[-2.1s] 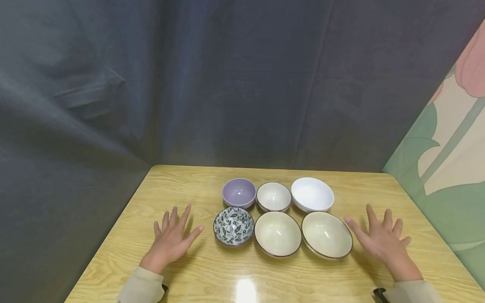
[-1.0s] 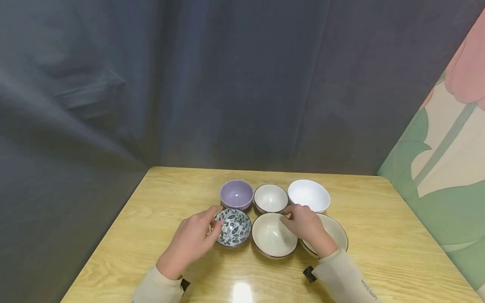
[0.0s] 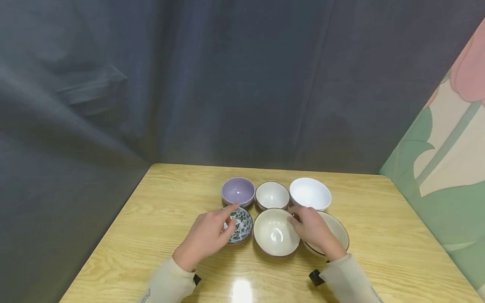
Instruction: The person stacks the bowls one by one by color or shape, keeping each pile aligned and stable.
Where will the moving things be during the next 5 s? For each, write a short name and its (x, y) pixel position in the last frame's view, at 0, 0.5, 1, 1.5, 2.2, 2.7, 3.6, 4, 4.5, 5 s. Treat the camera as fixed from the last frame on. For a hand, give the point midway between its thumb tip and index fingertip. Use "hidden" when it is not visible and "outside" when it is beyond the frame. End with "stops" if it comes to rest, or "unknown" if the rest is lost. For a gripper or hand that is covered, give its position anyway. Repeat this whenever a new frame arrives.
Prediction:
cream bowl with brown rim: (277, 232) (283, 226) (303, 224) (316, 225) (323, 227) (323, 229) (314, 231) stops
cream bowl with brown rim: (333, 231) (333, 231) (333, 231) (333, 231) (333, 231) (333, 231) (314, 257) stops
left hand: (242, 213) (252, 213) (270, 219) (287, 217) (306, 219) (308, 221) (299, 230) (298, 227) (298, 223) (295, 224)
right hand: (294, 218) (301, 215) (323, 214) (338, 216) (347, 221) (347, 224) (339, 226) (340, 228) (339, 230) (340, 235)

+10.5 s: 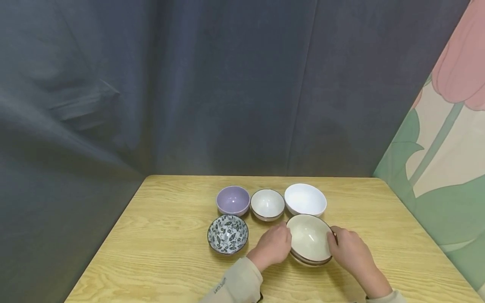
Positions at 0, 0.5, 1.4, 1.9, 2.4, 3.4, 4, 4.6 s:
large white bowl: (305, 199) (305, 199) (305, 199) (305, 198) (305, 198) (319, 193) (322, 199) (324, 217)
left hand: (293, 231) (294, 229) (292, 225) (290, 224) (290, 224) (290, 221) stops
right hand: (334, 235) (333, 233) (331, 196) (328, 196) (329, 196) (343, 191) (347, 195) (347, 211)

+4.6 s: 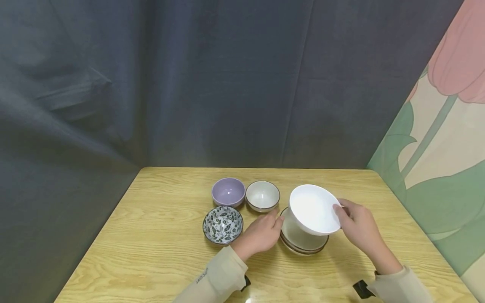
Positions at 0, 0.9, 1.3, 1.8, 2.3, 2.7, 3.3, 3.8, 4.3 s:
large white bowl: (316, 210) (311, 218) (309, 219) (307, 221) stops
left hand: (286, 210) (291, 206) (292, 208) (292, 211) (289, 219) stops
right hand: (340, 203) (336, 211) (334, 211) (332, 212) (331, 215) stops

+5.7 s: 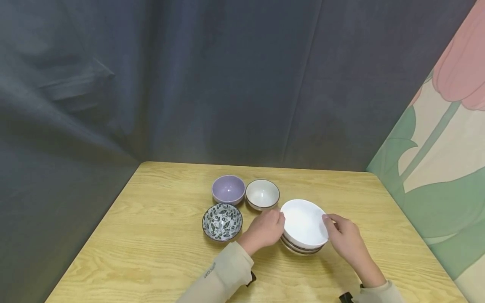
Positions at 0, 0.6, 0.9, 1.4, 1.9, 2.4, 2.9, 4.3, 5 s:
small purple bowl: (228, 189) (228, 189) (228, 189) (228, 189) (228, 189) (228, 189) (228, 189) (228, 190) (213, 182)
left hand: (287, 218) (287, 216) (286, 214) (287, 216) (287, 216) (288, 218) (287, 211) (220, 190) (203, 179)
right hand: (330, 215) (328, 216) (327, 217) (328, 218) (327, 218) (329, 217) (327, 216) (252, 224) (254, 219)

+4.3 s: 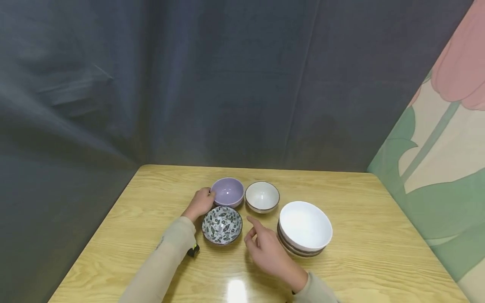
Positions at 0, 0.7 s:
small purple bowl: (227, 192) (212, 184)
left hand: (220, 192) (202, 182)

